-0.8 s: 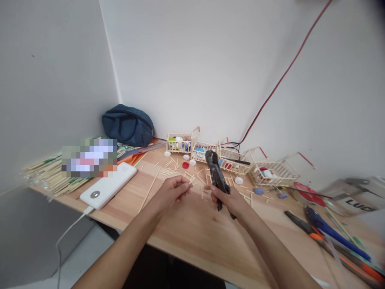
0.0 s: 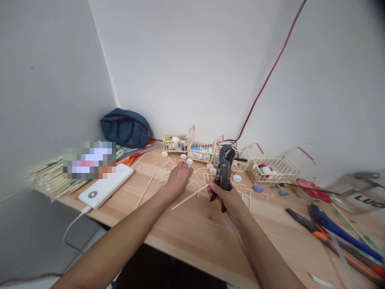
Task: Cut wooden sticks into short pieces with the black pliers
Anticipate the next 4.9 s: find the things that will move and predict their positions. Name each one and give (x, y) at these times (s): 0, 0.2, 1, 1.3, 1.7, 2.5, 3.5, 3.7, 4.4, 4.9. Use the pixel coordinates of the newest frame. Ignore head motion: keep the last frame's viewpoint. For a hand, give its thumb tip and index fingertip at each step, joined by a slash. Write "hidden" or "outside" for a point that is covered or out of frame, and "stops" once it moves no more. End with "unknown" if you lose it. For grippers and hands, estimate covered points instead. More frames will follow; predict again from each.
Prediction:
black pliers: (224, 173) (224, 173) (221, 173) (219, 169) (228, 166) (219, 173) (214, 174) (215, 174) (207, 177) (205, 180)
long wooden stick: (190, 197) (190, 196) (203, 212) (198, 212) (199, 199) (198, 194) (194, 191) (194, 191) (175, 172) (185, 167)
left hand: (188, 176)/(191, 178) (193, 176)/(194, 178) (213, 186)/(208, 192) (212, 187)/(207, 195) (205, 193)/(204, 197) (200, 193)/(198, 194) (195, 193)/(193, 194) (194, 193)/(193, 194) (174, 176)/(177, 175) (186, 167)/(183, 170)
right hand: (209, 183)/(210, 184) (209, 182)/(210, 185) (211, 183)/(210, 185) (210, 185)/(211, 187) (215, 179)/(216, 184) (214, 182)/(213, 183) (212, 187)/(207, 184) (211, 184)/(209, 184) (208, 182)/(200, 189) (204, 189)/(204, 190)

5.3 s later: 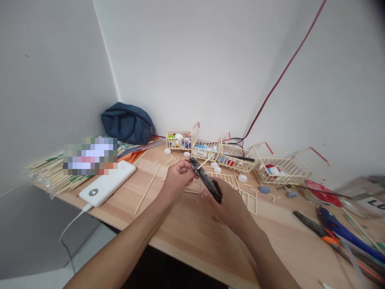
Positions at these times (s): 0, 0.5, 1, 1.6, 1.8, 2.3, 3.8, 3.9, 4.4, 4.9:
black pliers: (206, 180) (205, 181) (202, 183) (200, 180) (198, 180) (196, 181) (233, 172) (236, 172) (231, 171) (230, 170)
long wooden stick: (196, 168) (196, 168) (196, 169) (191, 167) (189, 167) (186, 173) (207, 190) (208, 192) (208, 188) (206, 193)
left hand: (199, 169)/(192, 171) (196, 172)/(191, 172) (195, 173)/(191, 174) (188, 172)/(188, 173) (186, 172)/(187, 172) (185, 175)/(186, 176) (210, 185)/(208, 187) (215, 188)/(213, 190) (216, 187)/(213, 194) (208, 190)/(209, 198)
right hand: (205, 191)/(206, 185) (203, 194)/(207, 190) (202, 195)/(208, 199) (197, 189)/(206, 196) (196, 189)/(206, 198) (196, 189)/(205, 203) (217, 183)/(218, 190) (219, 184)/(219, 189) (215, 183)/(215, 185) (217, 182)/(220, 188)

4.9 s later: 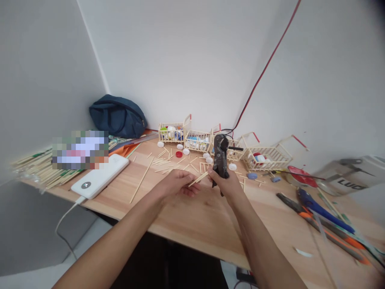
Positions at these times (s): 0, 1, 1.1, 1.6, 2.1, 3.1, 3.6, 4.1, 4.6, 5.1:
black pliers: (220, 158) (219, 158) (216, 157) (202, 168) (200, 171) (197, 170) (196, 170) (194, 171) (196, 171) (198, 170)
long wooden stick: (198, 180) (198, 177) (190, 173) (179, 158) (187, 158) (190, 157) (191, 157) stops
left hand: (199, 176)/(200, 184) (189, 181)/(190, 188) (185, 178)/(184, 185) (178, 163)/(183, 165) (185, 163)/(185, 172) (185, 162)/(184, 164) (184, 163)/(185, 167) (182, 162)/(184, 164) (186, 162)/(186, 168) (186, 162)/(187, 168)
right hand: (208, 170)/(211, 176) (207, 168)/(209, 176) (205, 168)/(208, 176) (202, 177)/(203, 173) (200, 180)/(205, 177) (195, 180)/(200, 178) (193, 181)/(199, 179) (192, 182)/(201, 169) (192, 181)/(199, 185) (194, 180)/(198, 187)

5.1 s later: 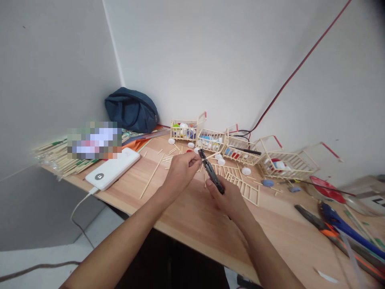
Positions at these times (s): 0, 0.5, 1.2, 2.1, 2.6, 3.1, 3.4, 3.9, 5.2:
black pliers: (211, 172) (210, 173) (207, 174) (201, 176) (201, 177) (198, 177) (197, 178) (216, 168) (256, 165)
long wooden stick: (208, 157) (209, 159) (206, 160) (198, 162) (197, 163) (192, 166) (191, 166) hidden hidden
left hand: (200, 163)/(200, 168) (200, 163)/(199, 169) (195, 166)/(195, 171) (189, 167)/(191, 170) (190, 169)/(191, 173) (187, 170)/(187, 177) (186, 170)/(187, 176) (175, 164)/(178, 167) (156, 169)/(159, 170)
right hand: (207, 182)/(210, 189) (206, 182)/(210, 190) (203, 183)/(208, 196) (199, 186)/(206, 196) (199, 187)/(207, 198) (196, 186)/(206, 200) (196, 186)/(206, 200) (211, 177)/(215, 195) (249, 166)/(235, 174)

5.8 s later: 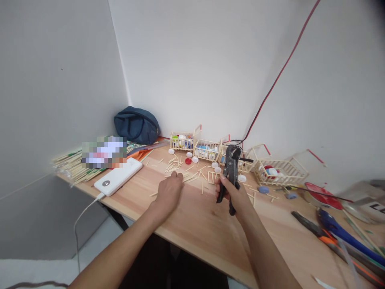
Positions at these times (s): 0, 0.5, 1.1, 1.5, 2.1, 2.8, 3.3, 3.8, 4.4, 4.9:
black pliers: (230, 173) (222, 173) (226, 172) (236, 171) (235, 171) (233, 170) (235, 171) (235, 171) (232, 171) (214, 168)
long wooden stick: (170, 185) (189, 195) (197, 200) (199, 201) (198, 203) (198, 205) (200, 200) (201, 199) (199, 197) (176, 179)
left hand: (179, 184)/(180, 184) (204, 186)/(197, 189) (215, 188)/(210, 195) (214, 190)/(216, 195) (212, 192)/(213, 195) (212, 189)/(209, 196) (211, 190)/(211, 196) (209, 190)/(211, 197) (204, 191)/(205, 195) (184, 171)/(182, 175)
right hand: (221, 176)/(216, 183) (210, 182)/(210, 186) (211, 182)/(212, 184) (219, 178)/(219, 174) (219, 179)/(220, 178) (218, 179)/(220, 177) (219, 178)/(220, 178) (218, 178)/(220, 177) (216, 178)/(218, 178) (206, 177)/(207, 178)

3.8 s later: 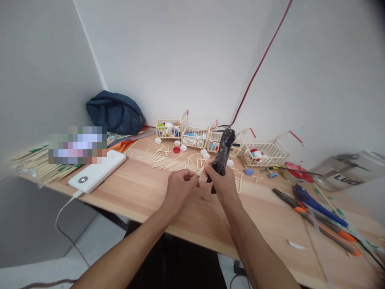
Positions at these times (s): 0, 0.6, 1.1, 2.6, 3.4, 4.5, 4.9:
black pliers: (222, 156) (218, 156) (201, 155) (190, 169) (187, 172) (185, 168) (181, 164)
long wooden stick: (188, 187) (186, 185) (162, 169) (174, 161) (171, 166) (169, 164) (162, 164)
left hand: (197, 177)/(199, 184) (192, 179)/(193, 182) (170, 161)/(168, 165) (180, 162)/(176, 164) (177, 163)/(175, 166) (174, 163)/(174, 164) (164, 165)/(167, 167)
right hand: (205, 164)/(208, 164) (203, 164)/(205, 165) (194, 164)/(195, 165) (189, 178)/(193, 178) (186, 179)/(193, 186) (185, 177)/(191, 186) (179, 172)/(185, 182)

